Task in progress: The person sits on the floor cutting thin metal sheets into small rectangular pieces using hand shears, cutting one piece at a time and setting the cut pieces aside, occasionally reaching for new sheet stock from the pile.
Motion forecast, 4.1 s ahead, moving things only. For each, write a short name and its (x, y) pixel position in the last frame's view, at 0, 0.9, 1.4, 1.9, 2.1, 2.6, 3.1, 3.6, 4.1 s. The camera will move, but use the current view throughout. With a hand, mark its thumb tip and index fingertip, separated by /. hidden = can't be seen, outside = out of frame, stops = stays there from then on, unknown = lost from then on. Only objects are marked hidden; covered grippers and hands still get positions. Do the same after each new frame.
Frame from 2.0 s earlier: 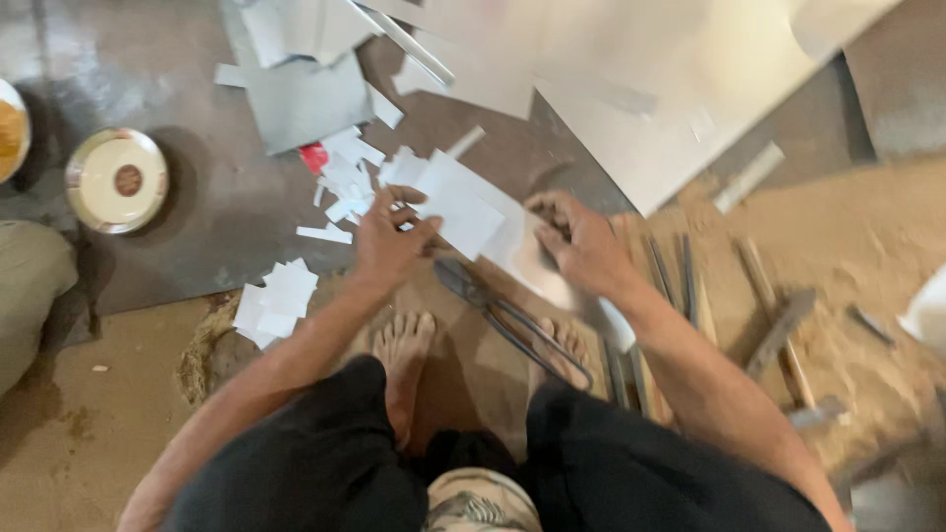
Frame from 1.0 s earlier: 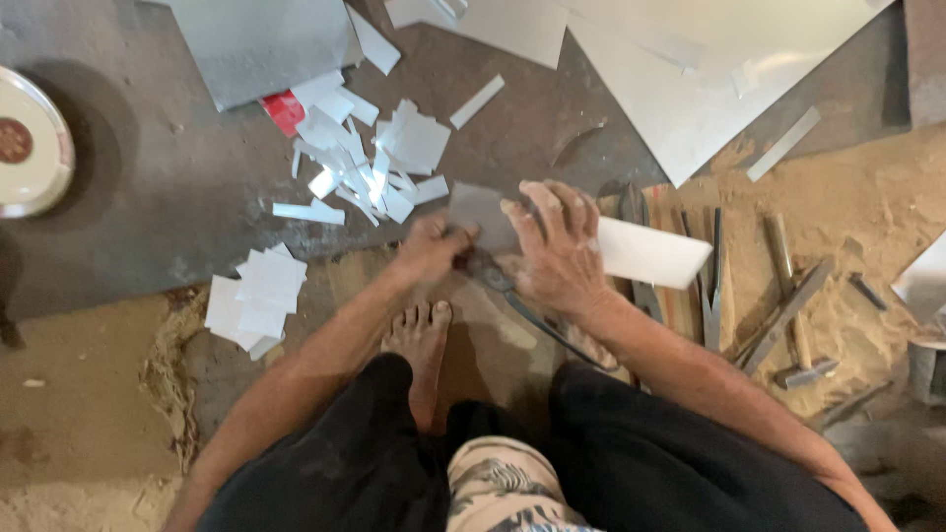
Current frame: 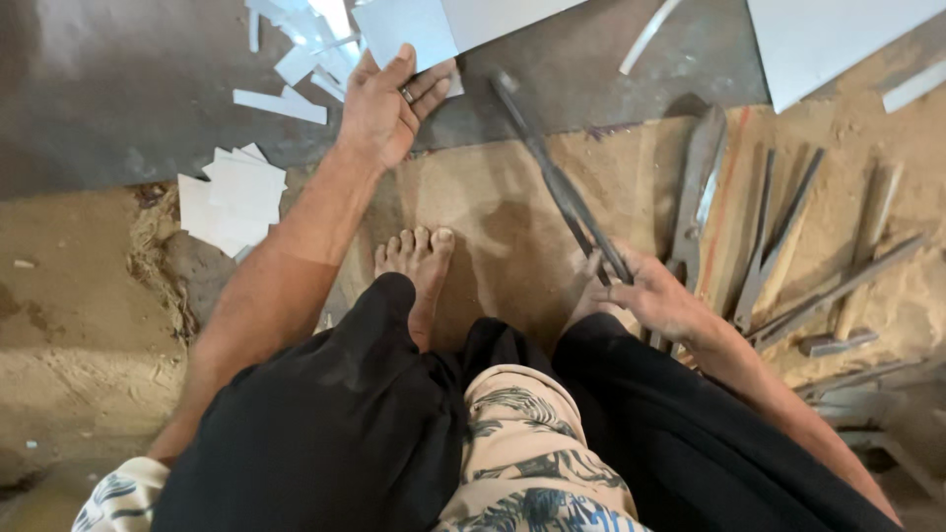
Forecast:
black long-handled metal shears: (562, 189) (527, 133) (543, 168) (537, 154) (538, 160) (537, 155) (531, 92) (529, 164) (525, 157)
long thin metal strip: (495, 15) outside outside (596, 28) (594, 29) (600, 34) outside outside outside
small square metal template: (406, 30) outside outside (481, 45) (483, 45) (483, 50) (474, 1) outside (462, 35)
left hand: (398, 46)/(403, 36) (342, 11)/outside (443, 12)/outside (476, 63)/(482, 44) (480, 65)/(484, 45) (479, 65)/(487, 54) (472, 15)/(479, 3) outside (458, 22)/(468, 13)
right hand: (599, 297)/(588, 272) (549, 257)/(541, 222) (539, 294)/(542, 234) (528, 288)/(534, 223) (527, 285)/(536, 224) (523, 247)/(527, 259) (519, 197)/(522, 211) (530, 271)/(530, 222) (529, 270)/(525, 217)

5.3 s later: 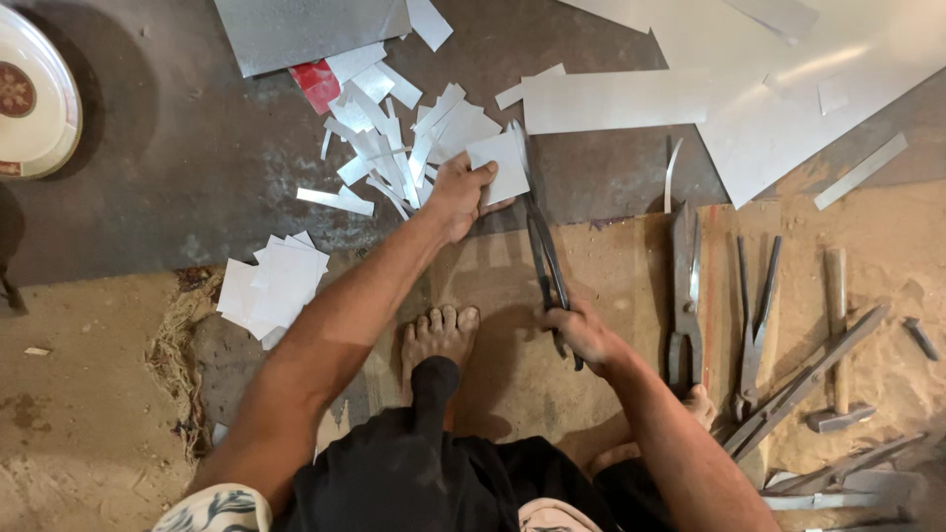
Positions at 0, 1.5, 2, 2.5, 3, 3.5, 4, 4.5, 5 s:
black long-handled metal shears: (540, 239) (516, 234) (516, 234) (510, 234) (515, 212) (511, 217) (512, 219) (516, 228) (522, 232)
long thin metal strip: (615, 100) (527, 195) (530, 208) (515, 154) (469, 83) (517, 115) (518, 117) (518, 118) (557, 123)
small square metal template: (498, 166) (468, 150) (478, 169) (454, 153) (405, 111) (448, 140) (452, 143) (452, 144) (440, 129)
left hand: (493, 160)/(495, 155) (442, 154)/(433, 127) (449, 184)/(446, 169) (446, 163)/(456, 152) (409, 120)/(411, 112) (447, 154)/(450, 142) (451, 154)/(454, 143) (453, 157)/(459, 147) (433, 138)/(428, 130)
right hand: (546, 316)/(544, 311) (520, 155)/(522, 132) (486, 225)/(510, 160) (504, 246)/(531, 197) (543, 312)/(551, 312) (537, 329)/(523, 312) (522, 297)/(530, 308) (525, 306)/(527, 298) (537, 304)/(542, 319)

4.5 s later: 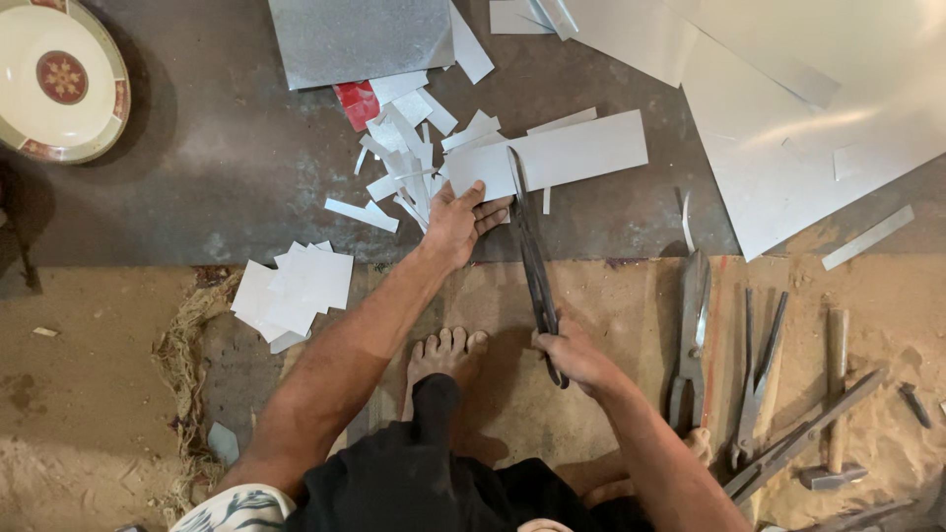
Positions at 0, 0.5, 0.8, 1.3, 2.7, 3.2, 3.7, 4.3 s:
long thin metal strip: (547, 155) (584, 164) (584, 164) (584, 164) (584, 164) (571, 165) (565, 215) (541, 242)
small square metal template: (480, 173) (471, 158) (467, 147) (483, 185) (437, 207) (297, 275) (490, 208) (515, 218)
left hand: (480, 185)/(487, 176) (464, 165)/(459, 156) (463, 152)/(464, 147) (481, 185)/(482, 179) (433, 202)/(433, 194) (291, 260)/(285, 250) (455, 204)/(453, 180) (483, 222)/(484, 207)
right hand: (535, 336)/(537, 328) (547, 336)/(551, 350) (569, 356)/(553, 331) (565, 356)/(551, 320) (537, 320)/(570, 306) (578, 195)/(583, 137) (595, 221)/(599, 201) (519, 267)/(549, 214)

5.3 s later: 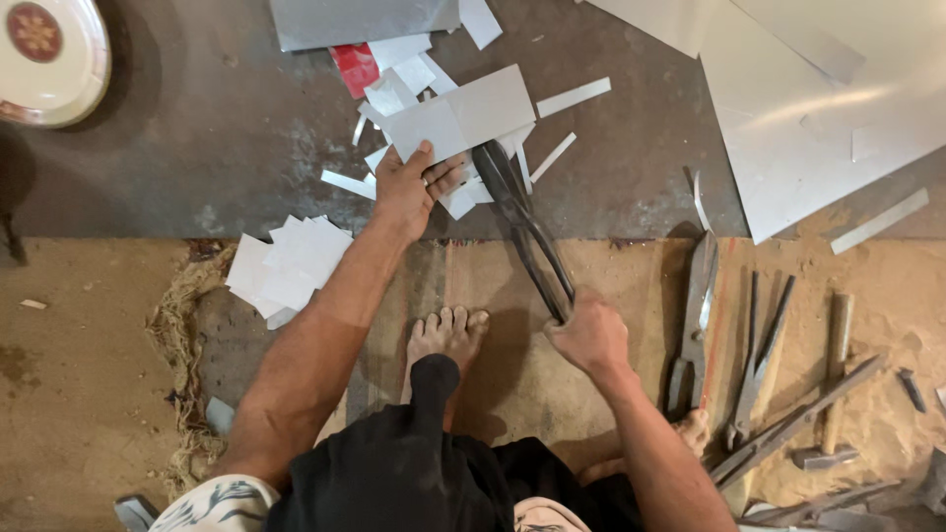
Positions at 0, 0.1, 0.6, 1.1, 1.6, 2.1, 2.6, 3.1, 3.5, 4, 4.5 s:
black long-handled metal shears: (525, 229) (526, 233) (523, 238) (525, 236) (529, 236) (543, 256) (548, 264) (543, 261) (543, 262) (519, 244) (524, 245)
long thin metal strip: (470, 112) (462, 109) (496, 149) (505, 149) (517, 155) (553, 145) (553, 145) (553, 145) (553, 145) (553, 145) (577, 156)
small square metal template: (424, 130) (418, 127) (459, 162) (465, 159) (476, 167) (463, 143) (494, 177) (494, 180) (499, 195) (406, 225) (302, 248)
left hand: (426, 145)/(429, 138) (421, 141)/(423, 135) (457, 172)/(460, 164) (463, 170)/(467, 162) (474, 177)/(477, 169) (451, 150)/(447, 142) (494, 173)/(497, 164) (497, 178)/(496, 163) (499, 189)/(499, 182) (402, 222)/(400, 205) (290, 230)/(280, 237)
right hand: (552, 324)/(577, 316) (553, 329)/(567, 326) (533, 344)/(532, 319) (533, 315)/(546, 321) (540, 314)/(541, 317) (552, 332)/(554, 340) (567, 358)/(552, 305) (547, 327)/(552, 334) (554, 337)/(548, 327) (544, 285)/(574, 268) (586, 178)/(604, 137)

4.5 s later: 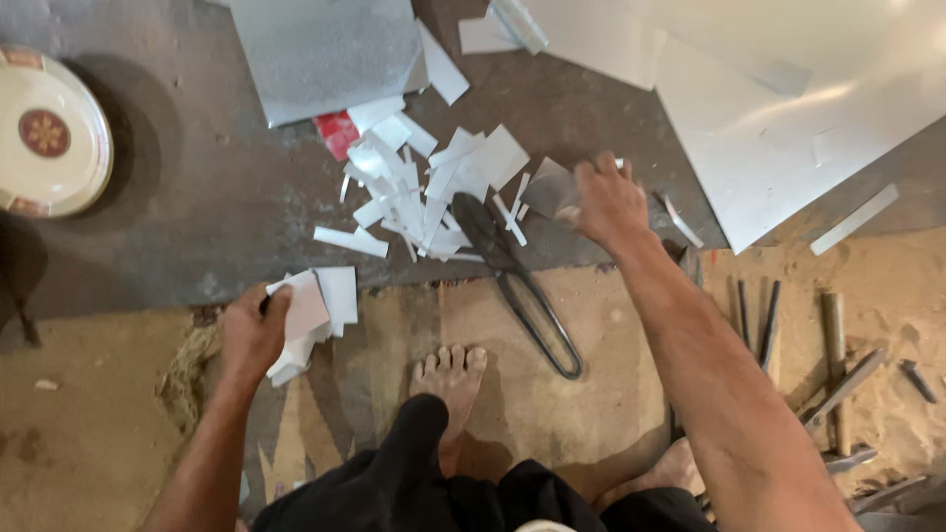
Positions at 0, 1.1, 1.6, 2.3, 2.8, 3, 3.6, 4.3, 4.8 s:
long thin metal strip: (553, 189) (477, 250) (410, 190) (441, 215) (440, 218) (441, 216) (427, 212) (459, 212) (460, 215)
small square metal template: (300, 303) (466, 246) (401, 192) (434, 217) (433, 220) (434, 218) (423, 212) (455, 213) (456, 215)
left hand: (287, 288)/(279, 295) (457, 258)/(460, 240) (397, 206)/(405, 198) (430, 230)/(436, 221) (430, 232)/(438, 223) (433, 233)/(439, 222) (414, 215)/(416, 206) (450, 209)/(455, 200) (453, 210)/(455, 202)
right hand: (563, 209)/(576, 170) (478, 292)/(494, 229) (542, 357)/(567, 335) (535, 368)/(528, 336) (525, 362)/(523, 354) (522, 368)/(522, 364) (540, 356)/(551, 361) (548, 359)/(533, 351) (532, 350)/(536, 357)

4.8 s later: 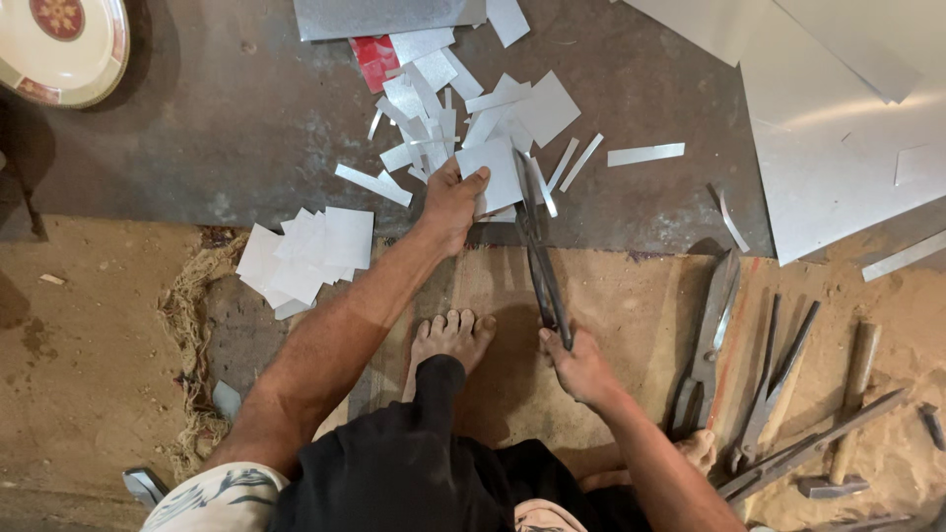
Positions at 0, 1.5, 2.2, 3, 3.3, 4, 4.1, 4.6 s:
black long-handled metal shears: (538, 259) (550, 230) stops
long thin metal strip: (492, 174) (453, 241) stops
small square metal template: (489, 174) (558, 289) (555, 292) (557, 294) (557, 296) (556, 297) (556, 292) (485, 322)
small square metal piece: hidden hidden (314, 237) (398, 237) (403, 242) (422, 242) stops
few stacked metal squares: hidden hidden hidden hidden hidden (308, 244) (309, 247) (361, 273)
left hand: (487, 169)/(491, 160) (426, 264)/(414, 252) (313, 273)/(282, 246) (364, 246)/(365, 241) (371, 259)/(370, 254) (321, 263)/(258, 239) (318, 267)/(263, 244) (331, 275)/(330, 256)
right hand: (544, 330)/(546, 337) (560, 261)/(584, 236) (558, 279)/(586, 250) (555, 281)/(589, 244) (555, 282)/(585, 250) (553, 282)/(587, 250) (553, 279)/(591, 242) (503, 278)/(514, 234)

